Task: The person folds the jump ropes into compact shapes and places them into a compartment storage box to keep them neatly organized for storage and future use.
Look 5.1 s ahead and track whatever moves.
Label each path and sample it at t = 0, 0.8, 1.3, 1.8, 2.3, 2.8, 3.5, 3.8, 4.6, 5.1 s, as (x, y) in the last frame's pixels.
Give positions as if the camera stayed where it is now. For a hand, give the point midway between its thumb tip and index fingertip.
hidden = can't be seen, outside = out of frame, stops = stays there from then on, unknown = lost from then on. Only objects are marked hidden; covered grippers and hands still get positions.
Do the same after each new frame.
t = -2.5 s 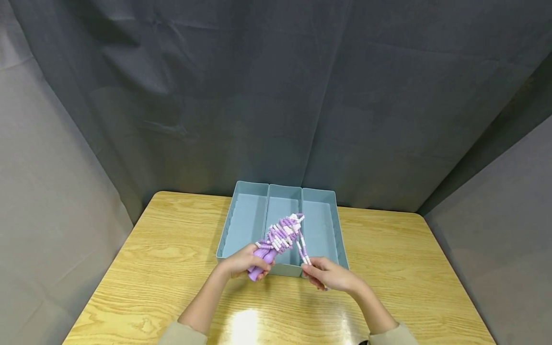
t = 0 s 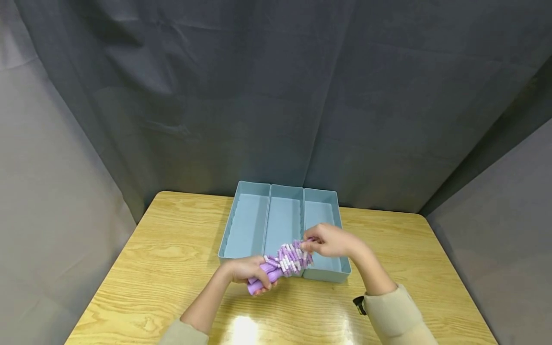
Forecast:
purple and white beaded jump rope: (286, 262) (289, 269) (290, 270) (291, 272) (291, 270) (293, 269) (290, 261) (291, 261) (287, 256) (287, 254)

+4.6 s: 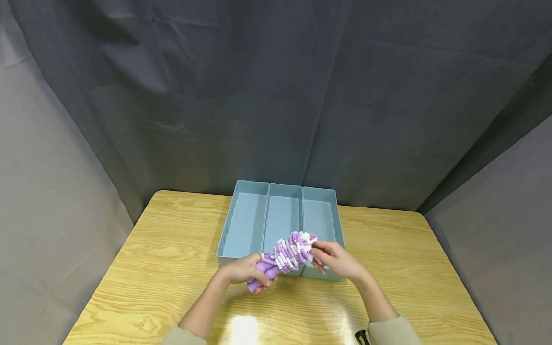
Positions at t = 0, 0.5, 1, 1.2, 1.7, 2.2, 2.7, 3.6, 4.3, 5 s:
right hand: (320, 254) (319, 253) (318, 248) (319, 247) (321, 246) (328, 236) (324, 236) (321, 238) (326, 239) (328, 238)

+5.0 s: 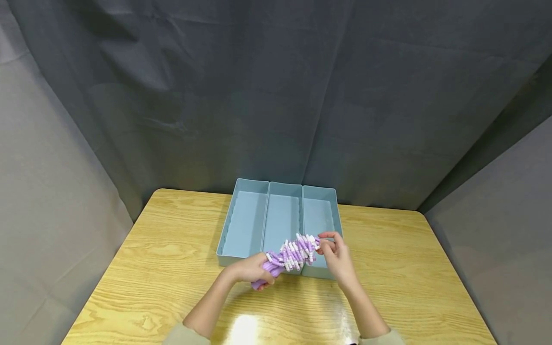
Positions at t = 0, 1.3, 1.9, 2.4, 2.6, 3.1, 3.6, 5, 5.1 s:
right hand: (328, 238) (330, 239) (333, 243) (335, 245) (335, 247) (333, 249) (326, 244) (337, 237) (336, 237)

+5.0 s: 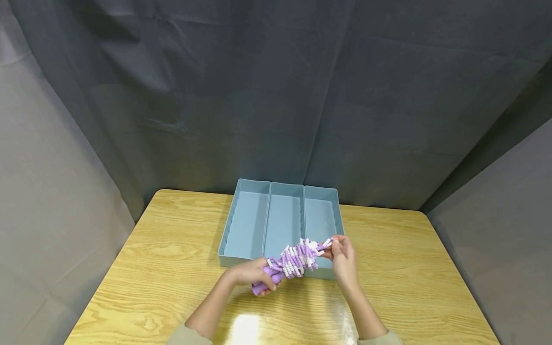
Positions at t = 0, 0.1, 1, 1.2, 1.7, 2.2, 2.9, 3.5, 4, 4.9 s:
purple and white beaded jump rope: (292, 262) (292, 261) (292, 257) (292, 257) (292, 261) (292, 263) (291, 264) (292, 253) (292, 238) (293, 220)
left hand: (283, 284) (283, 285) (285, 281) (285, 282) (283, 284) (283, 286) (285, 288) (291, 278) (296, 263) (303, 245)
right hand: (338, 237) (338, 237) (329, 239) (332, 239) (335, 238) (336, 241) (330, 239) (338, 221) (348, 223) (350, 237)

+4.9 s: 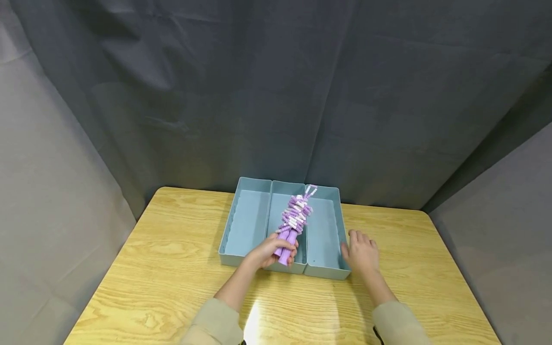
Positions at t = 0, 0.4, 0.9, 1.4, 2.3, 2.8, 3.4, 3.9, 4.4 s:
left hand: (304, 245) (305, 238) (307, 231) (306, 231) (306, 237) (308, 237) (302, 233) stops

